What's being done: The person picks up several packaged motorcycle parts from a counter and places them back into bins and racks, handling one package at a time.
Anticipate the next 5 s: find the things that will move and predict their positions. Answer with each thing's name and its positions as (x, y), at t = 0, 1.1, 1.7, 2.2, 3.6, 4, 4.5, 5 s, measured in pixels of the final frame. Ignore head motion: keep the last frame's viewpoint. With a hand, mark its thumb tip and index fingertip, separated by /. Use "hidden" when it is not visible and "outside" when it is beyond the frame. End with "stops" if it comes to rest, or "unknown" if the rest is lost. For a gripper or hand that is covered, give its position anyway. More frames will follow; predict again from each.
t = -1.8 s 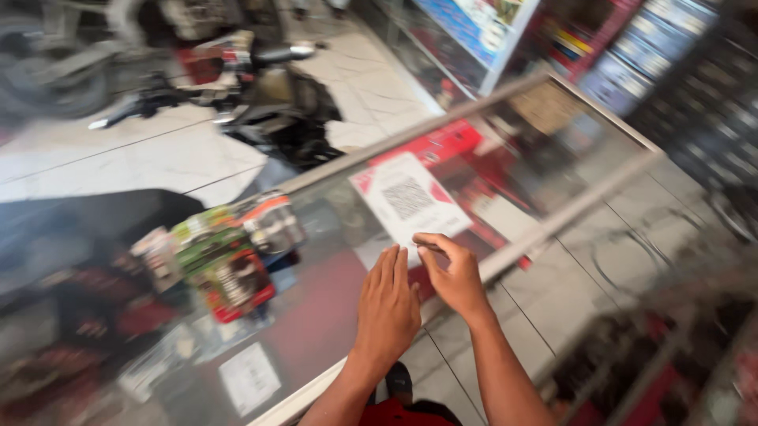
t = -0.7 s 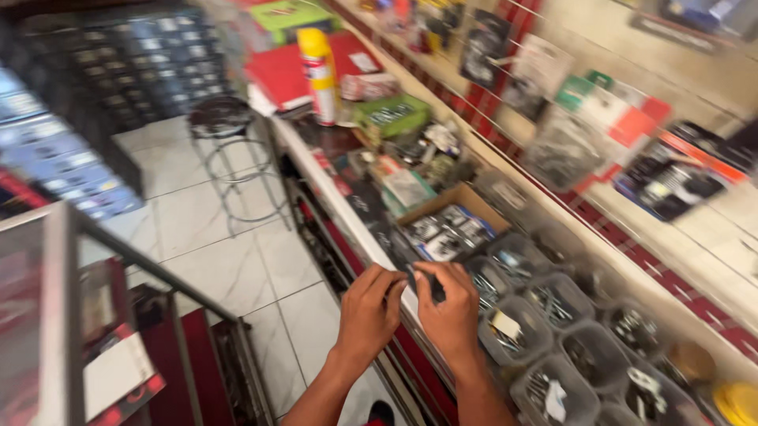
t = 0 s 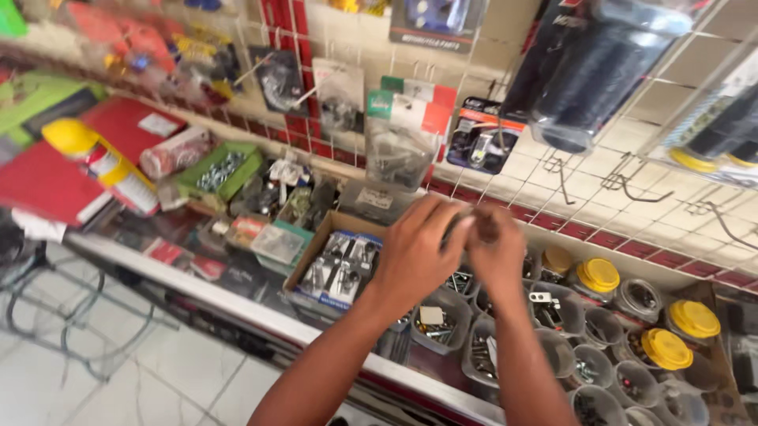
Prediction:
Osram LED bulb blister pack: (483, 136) (488, 154) (513, 204) (471, 227) outside outside outside hidden
left hand: (464, 221)/(461, 208) (528, 160)/(523, 147) (540, 167)/(502, 169) (462, 252)/(458, 244) outside outside unknown
right hand: (471, 221)/(474, 207) (504, 180)/(503, 173) (542, 228)/(543, 213) (504, 247)/(501, 233) outside outside outside unknown

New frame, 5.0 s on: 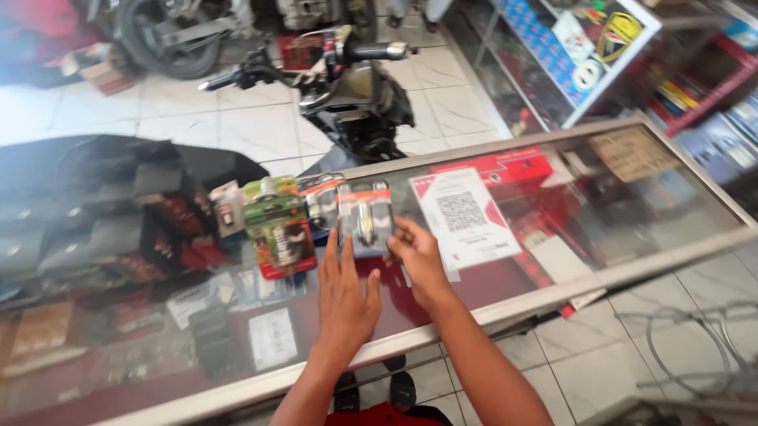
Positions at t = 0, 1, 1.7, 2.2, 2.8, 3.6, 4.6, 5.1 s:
Osram LED bulb blister pack: (365, 218) (330, 204) (345, 185) stops
left hand: (374, 273)/(346, 236) (357, 253)/(340, 219) (384, 265)/(371, 228) (467, 314)/(475, 274) outside/(670, 396) outside unknown
right hand: (389, 239)/(389, 220) (353, 214)/(355, 207) (388, 249)/(392, 220) (478, 301)/(490, 272) outside/(696, 424) outside unknown

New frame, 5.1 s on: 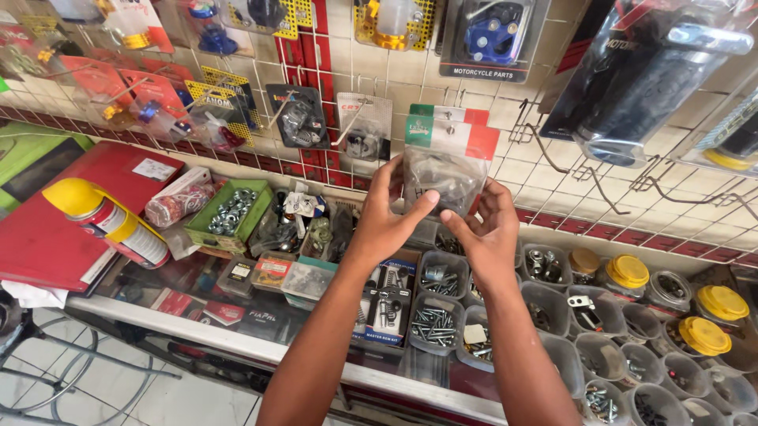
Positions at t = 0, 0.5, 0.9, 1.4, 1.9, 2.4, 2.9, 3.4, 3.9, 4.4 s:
green-white-red HP pack with brownish part: (445, 166) (432, 178) (360, 279) (294, 399) outside hidden hidden hidden hidden hidden
left hand: (434, 196)/(405, 152) (413, 232)/(393, 170) (366, 318)/(339, 271) (323, 421)/(281, 392) outside outside unknown
right hand: (443, 215)/(474, 179) (431, 230)/(462, 183) (382, 317)/(393, 263) (331, 402)/(323, 347) outside outside unknown

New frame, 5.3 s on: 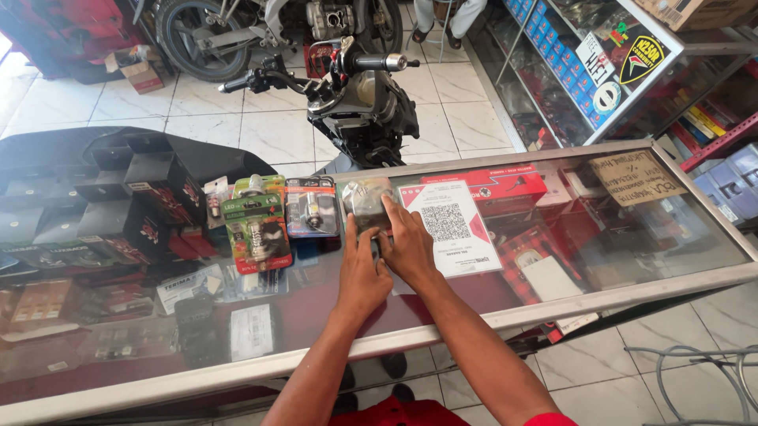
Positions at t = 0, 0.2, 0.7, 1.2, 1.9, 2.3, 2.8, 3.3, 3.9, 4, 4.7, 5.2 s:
green-white-red HP pack with brownish part: (368, 206) (368, 205) (366, 201) (364, 200) (379, 191) stops
left hand: (379, 264)/(376, 227) (378, 263)/(378, 227) (376, 261)/(378, 234) (375, 261)/(378, 225) (420, 287)/(424, 252) (520, 356)/(535, 322) outside outside outside outside unknown
right hand: (381, 235)/(386, 193) (381, 236)/(387, 194) (382, 235)/(387, 196) (376, 237)/(388, 194) (431, 274)/(439, 245) (528, 364)/(553, 340) outside outside unknown

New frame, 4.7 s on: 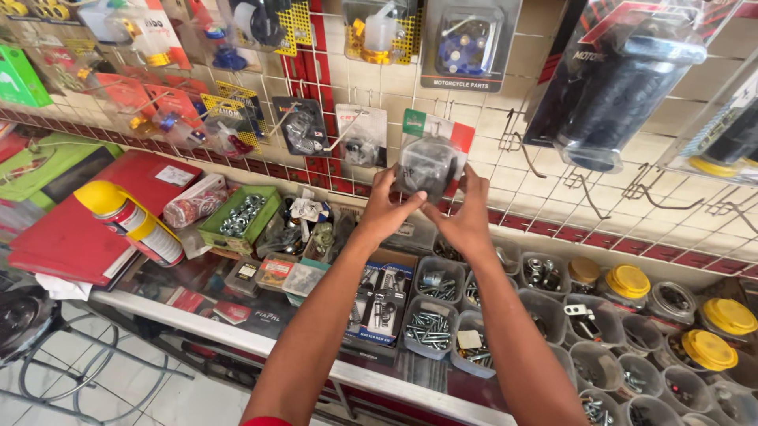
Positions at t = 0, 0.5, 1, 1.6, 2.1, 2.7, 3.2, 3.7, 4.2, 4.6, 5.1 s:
green-white-red HP pack with dark grey part: (431, 157) (437, 160) (429, 176) (388, 236) (292, 337) outside outside hidden hidden hidden hidden
left hand: (423, 195)/(403, 162) (422, 209)/(401, 172) (412, 229)/(382, 189) (382, 293)/(351, 236) (292, 391)/(263, 360) outside outside unknown
right hand: (424, 206)/(467, 163) (426, 215)/(459, 173) (424, 234)/(457, 188) (400, 300)/(420, 236) (318, 379)/(313, 335) outside outside unknown

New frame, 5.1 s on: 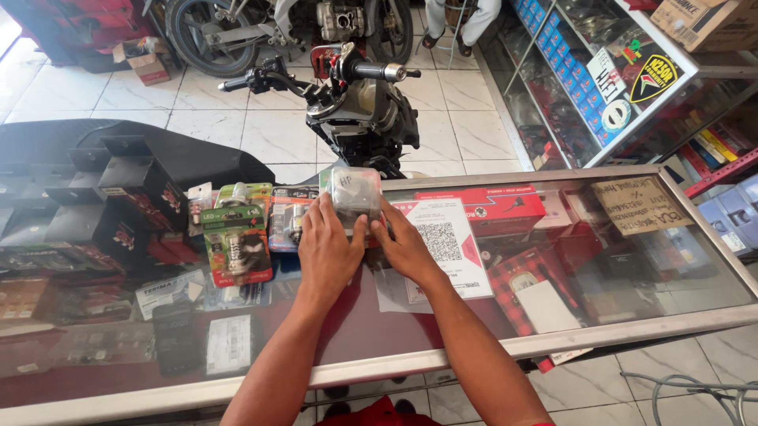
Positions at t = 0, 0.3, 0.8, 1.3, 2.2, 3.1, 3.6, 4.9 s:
left hand: (363, 219)/(323, 194) (362, 224)/(329, 188) (367, 225)/(330, 189) (427, 285)/(432, 263) outside outside outside unknown
right hand: (372, 223)/(377, 193) (372, 225)/(377, 196) (379, 228)/(384, 196) (442, 281)/(445, 259) outside outside outside unknown

